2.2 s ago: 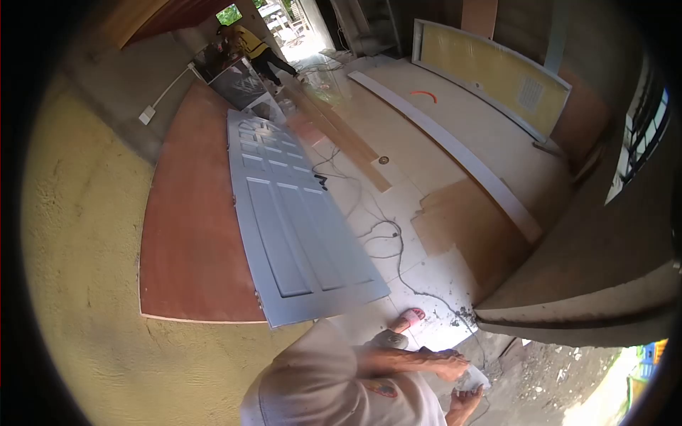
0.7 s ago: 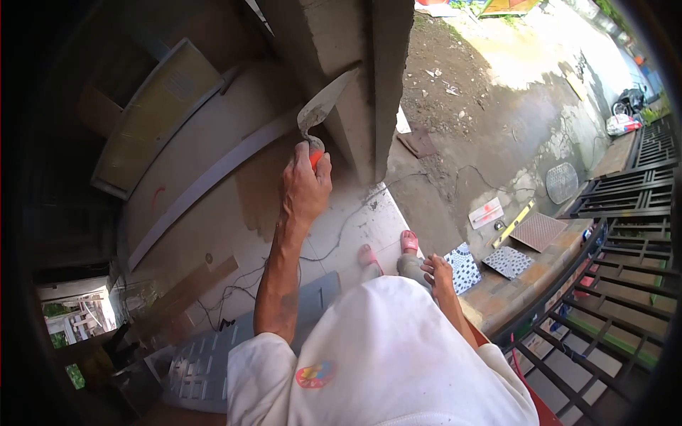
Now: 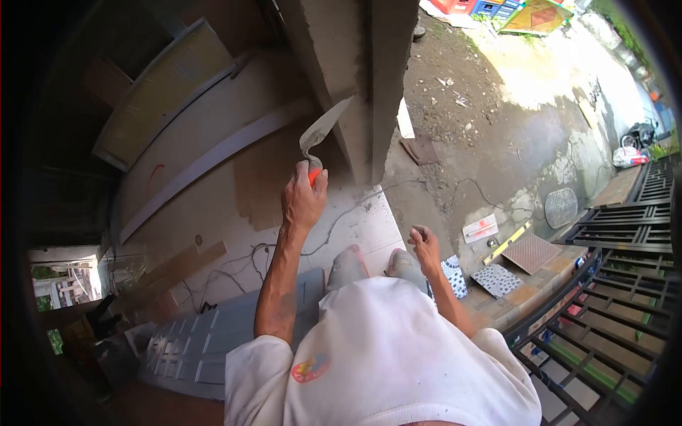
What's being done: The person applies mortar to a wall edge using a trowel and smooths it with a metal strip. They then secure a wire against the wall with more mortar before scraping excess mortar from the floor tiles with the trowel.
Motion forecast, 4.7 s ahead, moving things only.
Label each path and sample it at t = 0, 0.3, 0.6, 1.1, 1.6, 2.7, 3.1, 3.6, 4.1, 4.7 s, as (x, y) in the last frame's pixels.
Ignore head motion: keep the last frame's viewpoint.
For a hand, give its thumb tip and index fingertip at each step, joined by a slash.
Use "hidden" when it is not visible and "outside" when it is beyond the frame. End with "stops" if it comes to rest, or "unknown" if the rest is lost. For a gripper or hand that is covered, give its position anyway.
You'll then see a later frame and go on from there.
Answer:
pointed trowel with orange handle: (312, 138) (333, 156) (361, 164) (375, 161) (384, 160) (377, 156) (378, 161) (376, 168) (369, 179) (375, 168)
left hand: (325, 171)/(313, 168) (348, 183)/(336, 181) (359, 184)/(351, 179) (367, 171)/(364, 170) (376, 166)/(369, 168) (372, 164)/(364, 162) (371, 171)/(367, 166) (368, 175)/(365, 178) (363, 188)/(363, 189) (369, 176)/(366, 179)
right hand: (413, 231)/(413, 227) (410, 173)/(416, 159) (395, 139)/(402, 127) (389, 126)/(393, 119) (384, 125)/(386, 117) (388, 118)/(381, 109) (392, 115)/(379, 108) (380, 118)/(379, 109) (377, 134)/(379, 121) (384, 133)/(377, 125)

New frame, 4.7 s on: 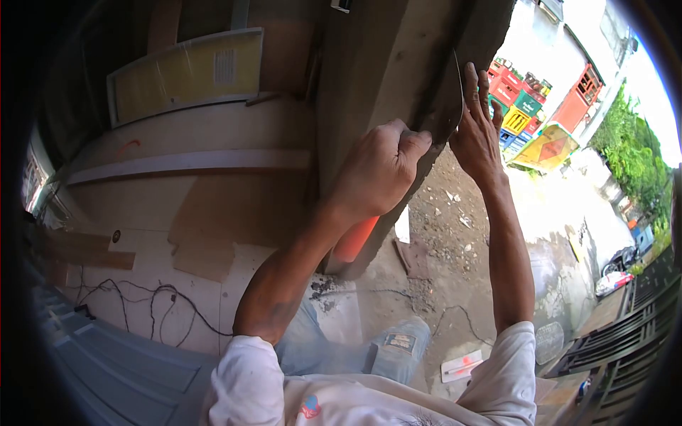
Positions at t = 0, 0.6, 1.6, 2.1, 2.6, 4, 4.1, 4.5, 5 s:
pointed trowel with orange handle: (445, 119) (441, 118) (418, 167) (398, 208) (433, 150) (346, 316) (344, 326) (346, 331) (314, 317)
left hand: (424, 134)/(406, 157) (419, 130)/(403, 150) (398, 176)/(385, 196) (380, 210)/(374, 224) (415, 152)/(405, 172) (341, 330)/(338, 336) (342, 335)/(339, 341) (337, 343)/(334, 351) (311, 339)/(315, 339)
right hand: (446, 117)/(452, 73) (445, 117)/(450, 72) (437, 112)/(452, 72) (437, 113)/(455, 73) (441, 115)/(458, 75) (415, 112)/(434, 71) (371, 121)/(378, 76) (338, 109)/(342, 74) (344, 113)/(336, 84)

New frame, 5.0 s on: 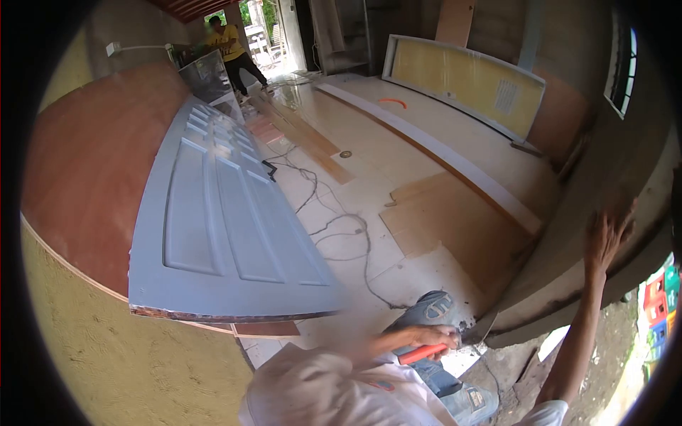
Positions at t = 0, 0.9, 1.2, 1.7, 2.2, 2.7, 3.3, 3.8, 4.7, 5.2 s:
pointed trowel with orange handle: (474, 333) (633, 168) (655, 165) hidden (597, 223) (565, 236) (575, 227) (589, 214) (641, 141) (639, 170)
left hand: (457, 344)/(454, 348) (614, 195)/(604, 172) (640, 187)/(627, 173) (666, 138)/(650, 119) (577, 238)/(566, 225) (538, 251)/(529, 239) (561, 207)/(552, 215) (579, 193)/(568, 203) (618, 157)/(620, 130) (616, 187)/(618, 161)
right hand: (602, 210)/(609, 184) (595, 244)/(614, 211) (594, 250)/(611, 223) (589, 253)/(599, 232) (556, 288)/(569, 273) (503, 375)/(514, 370) (472, 403)/(486, 399) (469, 407)/(484, 405) (478, 393)/(484, 394) (478, 391)/(486, 391)

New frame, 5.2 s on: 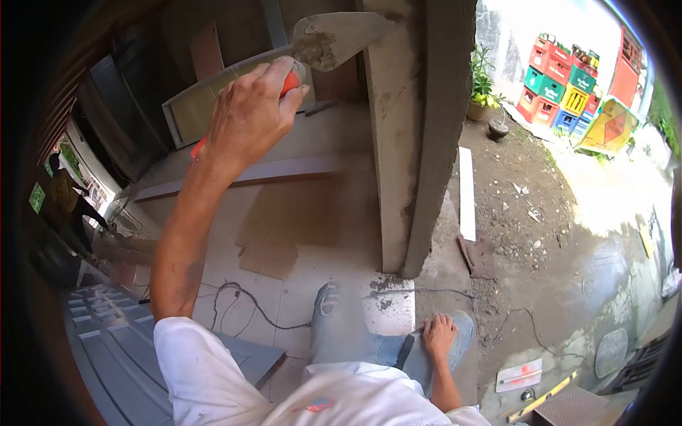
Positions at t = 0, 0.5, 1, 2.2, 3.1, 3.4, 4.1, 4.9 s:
pointed trowel with orange handle: (320, 45) (344, 66) (349, 91) (386, 246) (411, 208) (409, 202) (408, 195) (407, 221)
left hand: (301, 89)/(287, 66) (324, 111)/(311, 87) (327, 136)/(319, 111) (375, 280)/(368, 278) (386, 233)/(380, 224) (388, 228)/(381, 218) (389, 219)/(383, 211) (386, 242)/(379, 231)
right hand: (428, 323)/(435, 316) (427, 323)/(436, 316) (429, 326)/(437, 319) (433, 327)/(442, 319) (439, 224)/(446, 203) (437, 182)/(434, 155) (436, 178)/(427, 149) (427, 175)/(427, 149)

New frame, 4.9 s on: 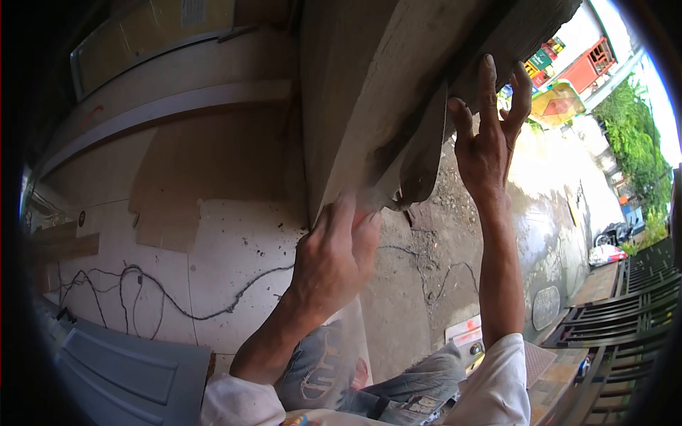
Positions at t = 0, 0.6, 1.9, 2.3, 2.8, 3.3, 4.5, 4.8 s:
pointed trowel with orange handle: (418, 179) (393, 224) (394, 203) (384, 214) (369, 227) (347, 254) (394, 199) (382, 213)
left hand: (375, 219)/(355, 195) (355, 264)/(339, 243) (358, 237)/(344, 220) (353, 245)/(337, 228) (343, 256)/(332, 242) (323, 280)/(315, 270) (360, 231)/(349, 218) (351, 241)/(343, 230)
right hand: (452, 102)/(479, 58) (448, 104)/(482, 60) (414, 146)/(437, 101) (410, 144)/(440, 99) (408, 145)/(441, 98) (398, 167)/(436, 138) (390, 181)/(402, 147) (389, 181)/(401, 147)

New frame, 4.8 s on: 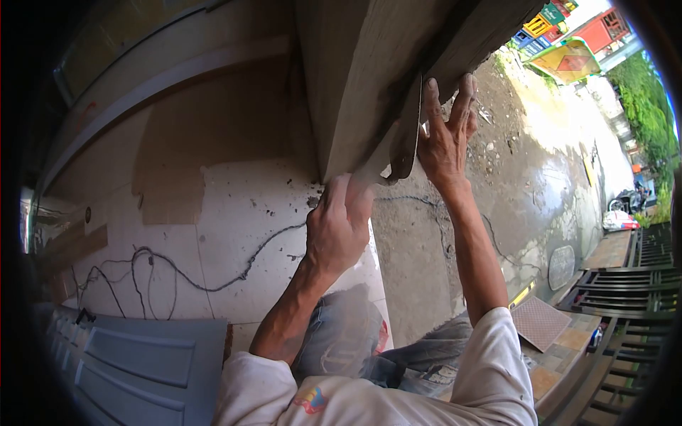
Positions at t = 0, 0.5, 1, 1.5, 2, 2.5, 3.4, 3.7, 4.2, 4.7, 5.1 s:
pointed trowel with orange handle: (402, 158) (381, 182) (386, 176) (372, 188) (341, 210) (388, 181) (374, 180) (390, 173) (394, 158) (398, 157) (350, 126)
left hand: (367, 192)/(356, 179) (354, 211)/(346, 207) (356, 209)/(346, 199) (351, 217)/(343, 210) (320, 236)/(319, 237) (366, 213)/(352, 204) (354, 211)/(350, 206) (372, 200)/(365, 204) (380, 190)/(371, 185) (383, 190)/(374, 185) (346, 184)/(325, 180)
right hand: (406, 122)/(419, 82) (400, 122)/(419, 81) (400, 126)/(424, 80) (396, 124)/(424, 78) (405, 131)/(434, 94) (398, 134)/(416, 101) (401, 135)/(422, 106) (405, 134)/(415, 106) (407, 134)/(415, 110) (408, 135)/(415, 110) (411, 136)/(409, 111)

